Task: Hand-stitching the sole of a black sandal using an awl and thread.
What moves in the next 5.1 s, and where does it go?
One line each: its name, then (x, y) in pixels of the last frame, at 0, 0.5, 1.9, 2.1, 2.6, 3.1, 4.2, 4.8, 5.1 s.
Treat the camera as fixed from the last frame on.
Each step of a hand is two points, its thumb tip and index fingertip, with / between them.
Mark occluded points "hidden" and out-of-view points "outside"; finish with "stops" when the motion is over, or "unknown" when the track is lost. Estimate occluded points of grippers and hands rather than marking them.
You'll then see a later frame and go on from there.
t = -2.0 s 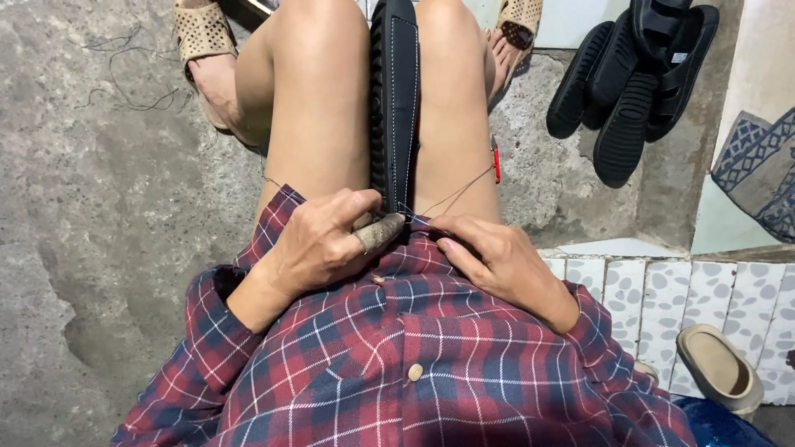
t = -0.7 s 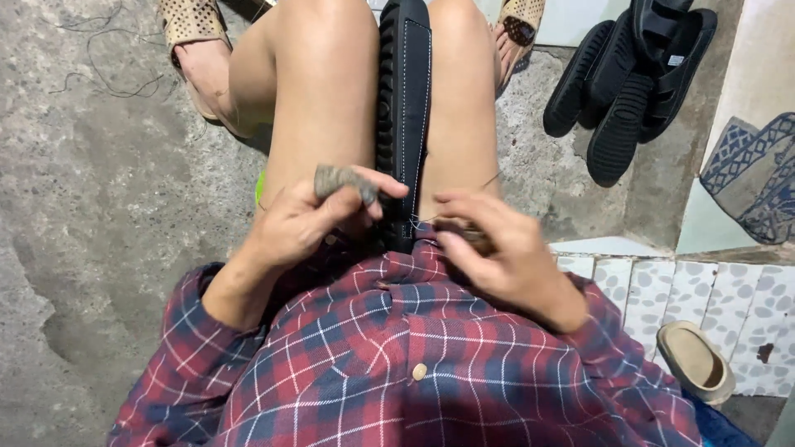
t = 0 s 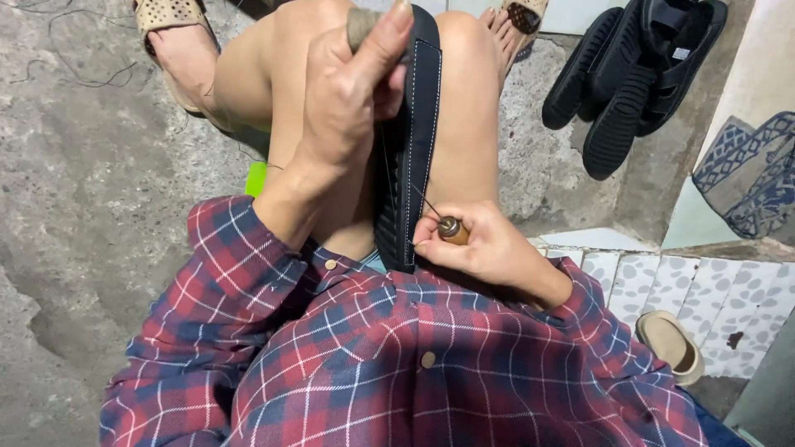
wooden-handled awl: (450, 227) (439, 246) hidden hidden hidden (447, 245) (450, 253) (493, 262) (523, 267)
dark stitching thread: (411, 238) (276, 195) (276, 195) (276, 195) (452, 235) (449, 231) (442, 240) (435, 234) (438, 255)
left hand: (404, 12)/(392, 79) (271, 87)/(219, 109) (418, 272)/(389, 158) (420, 271)/(387, 168) (376, 290)/(372, 280) (392, 248)/(376, 237) (405, 255)/(403, 233) (350, 267)/(304, 274) (354, 247)/(369, 263)
right hand: (416, 247)/(422, 251) (461, 256)/(432, 221) (447, 249)/(413, 226) (434, 246)/(408, 224) (432, 257)/(409, 240) (434, 256)/(411, 241) (467, 272)/(464, 266) (725, 358)/(704, 339) (496, 263)/(503, 236)

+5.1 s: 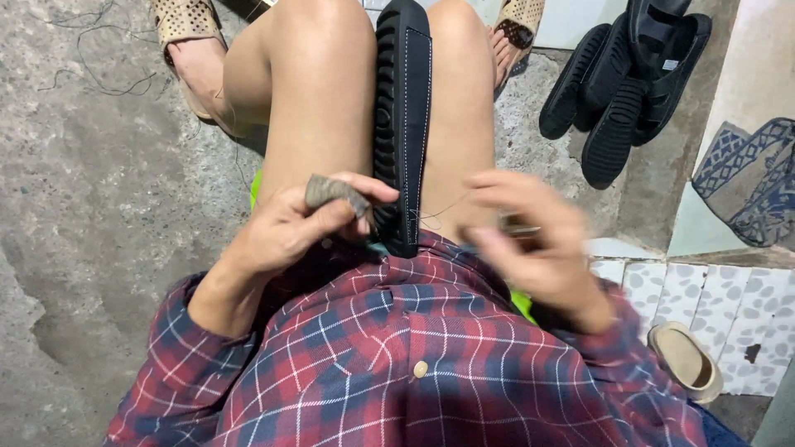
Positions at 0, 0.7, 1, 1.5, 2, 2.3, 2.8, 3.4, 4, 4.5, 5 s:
wooden-handled awl: (515, 227) (458, 198) (447, 194) hidden hidden hidden hidden hidden hidden (453, 226) (479, 212)
dark stitching thread: (432, 214) (413, 204) (413, 198) (458, 179) (458, 179) (458, 179) (458, 179) (444, 185) (390, 199) (430, 199) (450, 195)
left hand: (352, 205)/(367, 225) outside/(415, 50) outside/(397, 16) (320, 104)/(270, 72) (409, 231)/(353, 187) (410, 231)/(397, 115) (411, 225)/(392, 113) (379, 251)/(373, 247) (384, 211)/(379, 185) (355, 170)/(364, 170) (426, 213)/(395, 221)
right hand: (490, 226)/(495, 196) (420, 223)/(429, 220) (414, 214)/(420, 213) (459, 229)/(423, 194) (457, 226)/(422, 196) (447, 227)/(415, 194) (430, 217)/(406, 192) (430, 221)/(408, 205) (439, 220)/(411, 200) (492, 248)/(459, 216) (485, 225)/(469, 211)

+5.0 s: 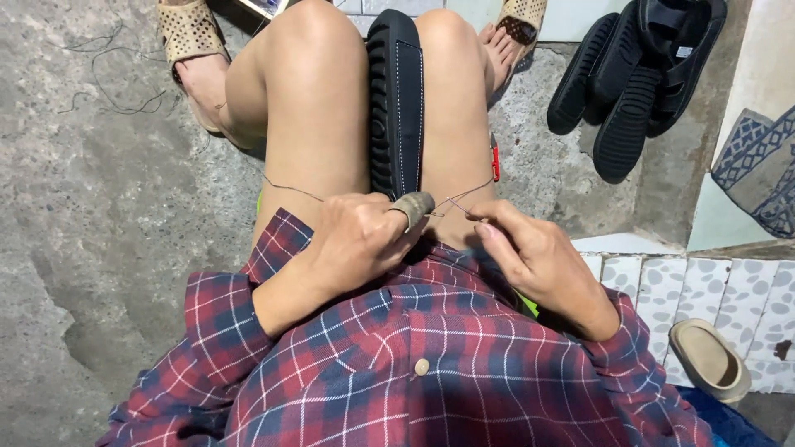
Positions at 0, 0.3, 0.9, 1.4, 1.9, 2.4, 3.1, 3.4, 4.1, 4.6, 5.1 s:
wooden-handled awl: (475, 220) (446, 232) (445, 232) (445, 233) (455, 199) (448, 190) hidden hidden hidden hidden hidden
dark stitching thread: (442, 206) (438, 206) (435, 220) (421, 213) (407, 218) (416, 185) (442, 175) (442, 175) (442, 175) (442, 175) (440, 187)
left hand: (420, 224)/(389, 233) (406, 237)/(379, 242) (368, 239)/(368, 208) (357, 198)/(383, 199) outside/(387, 59) outside/(370, 12) (384, 233)/(367, 146) (401, 245)/(351, 199) (405, 244)/(380, 147) (406, 233)/(355, 195) (356, 245)/(347, 250)
right hand: (481, 233)/(465, 219) (455, 240)/(447, 238) (545, 288)/(533, 286) (431, 240)/(428, 218) (420, 227)/(423, 229) (413, 212)/(414, 212) (453, 232)/(424, 200) (449, 228)/(413, 198) (436, 237)/(408, 199) (426, 219)/(398, 195) (421, 225)/(399, 197)

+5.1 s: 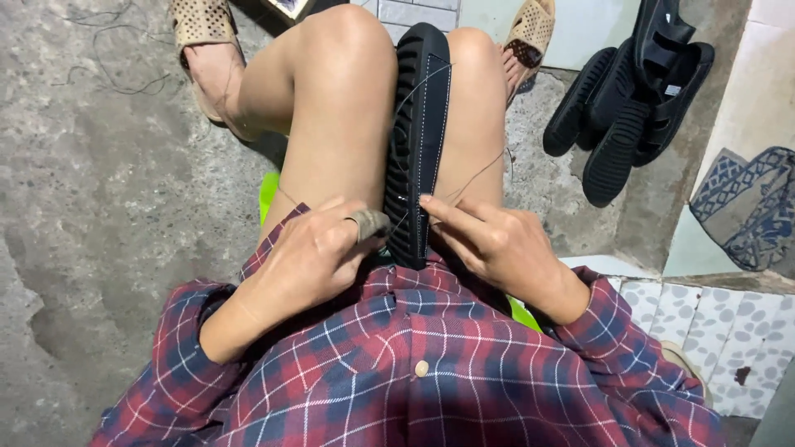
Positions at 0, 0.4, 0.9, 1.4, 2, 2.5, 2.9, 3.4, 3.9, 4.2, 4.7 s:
wooden-handled awl: hidden hidden hidden (486, 221) (458, 231) (461, 227) (461, 225) (461, 224) (458, 190) (489, 194) (456, 218)
dark stitching thread: (457, 192) (446, 182) (442, 184) (445, 202) (440, 213) (438, 210) (451, 215) (462, 167) (474, 115) (445, 142) (307, 121)
left hand: (374, 242)/(363, 247) (381, 254)/(384, 251) (411, 209)/(388, 201) (380, 199)/(365, 218) (393, 202)/(354, 221) (392, 192)/(358, 202) (370, 225)/(327, 229) (384, 149)/(399, 177) outside/(408, 25) outside/(381, 13) (398, 198)/(386, 115)
right hand: (440, 228)/(421, 199) (445, 229)/(425, 209) (449, 225)/(426, 206) (517, 248)/(479, 221) (472, 241)/(460, 239) (467, 236)/(455, 233) (721, 334)/(730, 317) (450, 233)/(449, 221) (434, 210)/(435, 211) (465, 207)/(471, 206) (469, 236)/(450, 199)

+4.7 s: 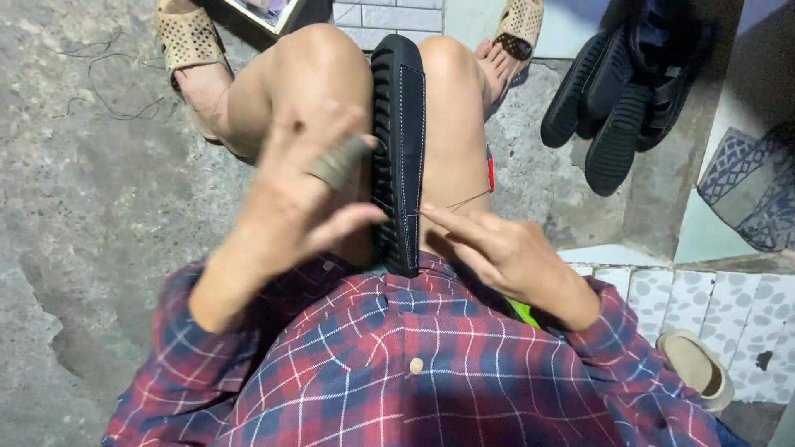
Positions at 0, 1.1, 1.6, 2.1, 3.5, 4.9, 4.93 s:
dark stitching thread: (450, 205) (450, 205) (450, 205) (450, 205) (389, 212) (423, 211) (424, 211)
left hand: (378, 212)/(357, 132) (404, 243)/(357, 207) (405, 239)/(386, 137) (406, 233)/(381, 135) (379, 218)/(364, 213) (353, 217)/(333, 214) (355, 213)/(334, 215)
right hand: (454, 244)/(432, 209) (454, 225)/(413, 203) (453, 234)/(413, 201) (434, 223)/(405, 200) (435, 225)/(403, 207) (463, 245)/(456, 241) (461, 245)/(456, 242)

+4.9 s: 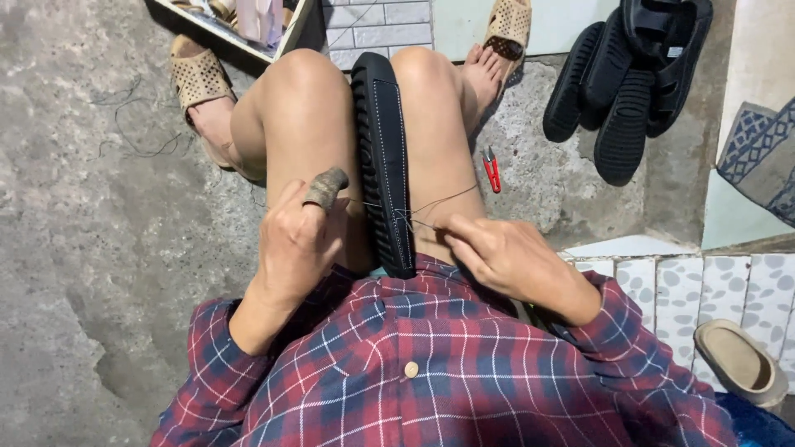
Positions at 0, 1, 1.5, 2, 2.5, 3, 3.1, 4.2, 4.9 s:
wooden-handled awl: (440, 228) (446, 227) (437, 205) (435, 196) (416, 221) (421, 246) (420, 246) hidden hidden
dark stitching thread: (416, 214) (407, 223) (406, 198) (408, 173) (434, 171) (434, 171) (434, 171) (438, 209) (434, 219)
left hand: (347, 220)/(326, 223) (339, 207)/(355, 215) (352, 4)/(358, 42) (312, 21)/(311, 41) (408, 282)/(360, 206) (414, 266)/(374, 241) (412, 269)/(374, 243) (349, 262)/(342, 192) unknown
right hand: (450, 242)/(448, 240) (436, 234)/(439, 215) (411, 229)/(409, 230) (406, 209)/(413, 194) (391, 242)/(383, 221) (394, 257)/(384, 241) (394, 265)/(383, 243) (504, 217)/(478, 171) outside

